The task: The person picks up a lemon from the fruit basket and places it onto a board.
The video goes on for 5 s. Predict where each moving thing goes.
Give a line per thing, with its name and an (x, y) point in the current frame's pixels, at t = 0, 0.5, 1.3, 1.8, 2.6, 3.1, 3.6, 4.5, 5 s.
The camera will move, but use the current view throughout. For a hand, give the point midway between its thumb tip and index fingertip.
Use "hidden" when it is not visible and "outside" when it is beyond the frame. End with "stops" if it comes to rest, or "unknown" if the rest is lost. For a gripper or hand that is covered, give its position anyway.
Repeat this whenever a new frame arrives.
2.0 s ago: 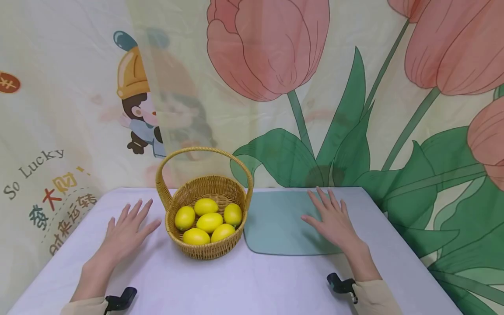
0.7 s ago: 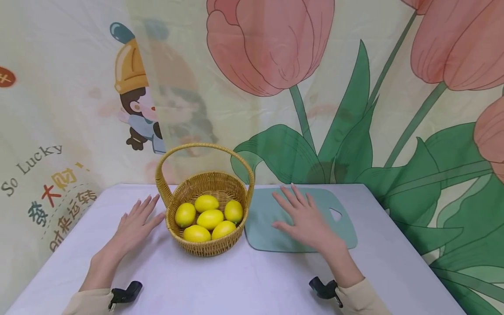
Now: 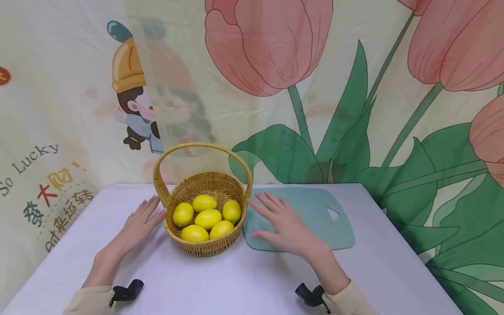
yellow lemon: (232, 211) (232, 211) (232, 211) (232, 211) (232, 211) hidden hidden (222, 211) (221, 212)
left hand: (160, 204) (164, 201) (169, 198) stops

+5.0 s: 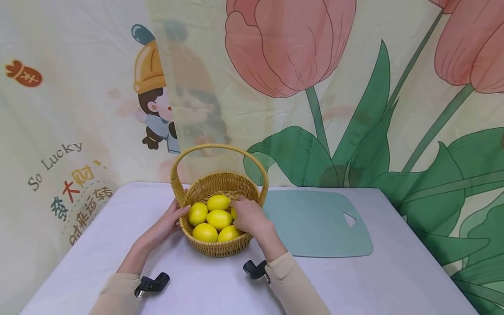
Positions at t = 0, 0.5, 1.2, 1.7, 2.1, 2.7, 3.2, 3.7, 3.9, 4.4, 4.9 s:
yellow lemon: (235, 213) (236, 212) (236, 209) (237, 205) (246, 196) (270, 180) (283, 178) (280, 186) (277, 193) (271, 201) (272, 201)
right hand: (232, 213) (233, 214) (230, 210) (231, 205) (239, 198) (262, 183) (275, 179) (273, 186) (271, 193) (265, 201) (266, 201)

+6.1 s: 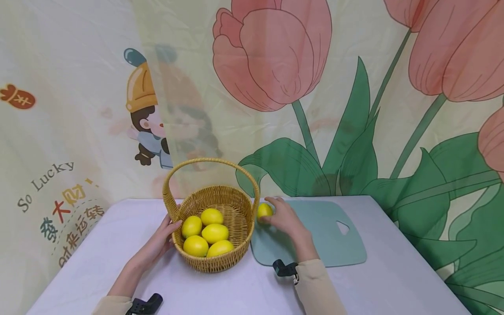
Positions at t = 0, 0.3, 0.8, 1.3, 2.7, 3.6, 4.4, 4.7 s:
right hand: (261, 208) (262, 204) (264, 195) (266, 188) (229, 219) (215, 239) (209, 238) (208, 241)

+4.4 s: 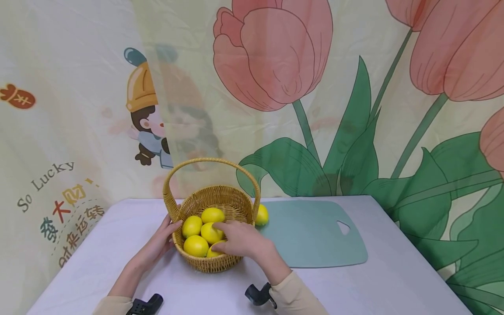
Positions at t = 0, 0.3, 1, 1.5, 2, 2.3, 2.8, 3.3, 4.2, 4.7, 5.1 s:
yellow lemon: (217, 250) (218, 250) (218, 248) (219, 245) (221, 237) (228, 229) (245, 212) (267, 202) (280, 192) (280, 192) (279, 197)
right hand: (210, 238) (209, 241) (208, 249) (213, 250) (219, 240) (224, 231) (240, 215) (261, 203) (272, 192) (273, 192) (273, 196)

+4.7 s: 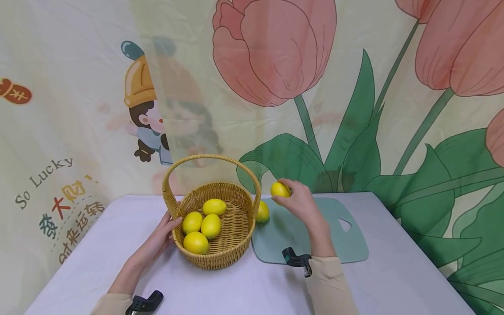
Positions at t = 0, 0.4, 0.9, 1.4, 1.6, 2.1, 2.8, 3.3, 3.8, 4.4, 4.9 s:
yellow lemon: (280, 190) (280, 194) (278, 203) (277, 207) stops
right hand: (274, 189) (274, 193) (273, 201) (273, 203) (274, 203) (274, 203) (278, 201) (280, 192) (275, 189) (264, 192) (242, 205)

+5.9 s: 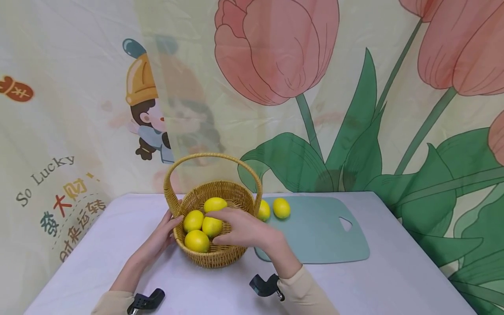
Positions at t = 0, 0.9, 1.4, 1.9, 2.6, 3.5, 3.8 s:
yellow lemon: (197, 242) (195, 241) (198, 242) (200, 241) (203, 241) (211, 233) (212, 231)
right hand: (207, 228) (193, 241) (193, 243) (198, 243) (197, 243) (205, 237) (206, 235)

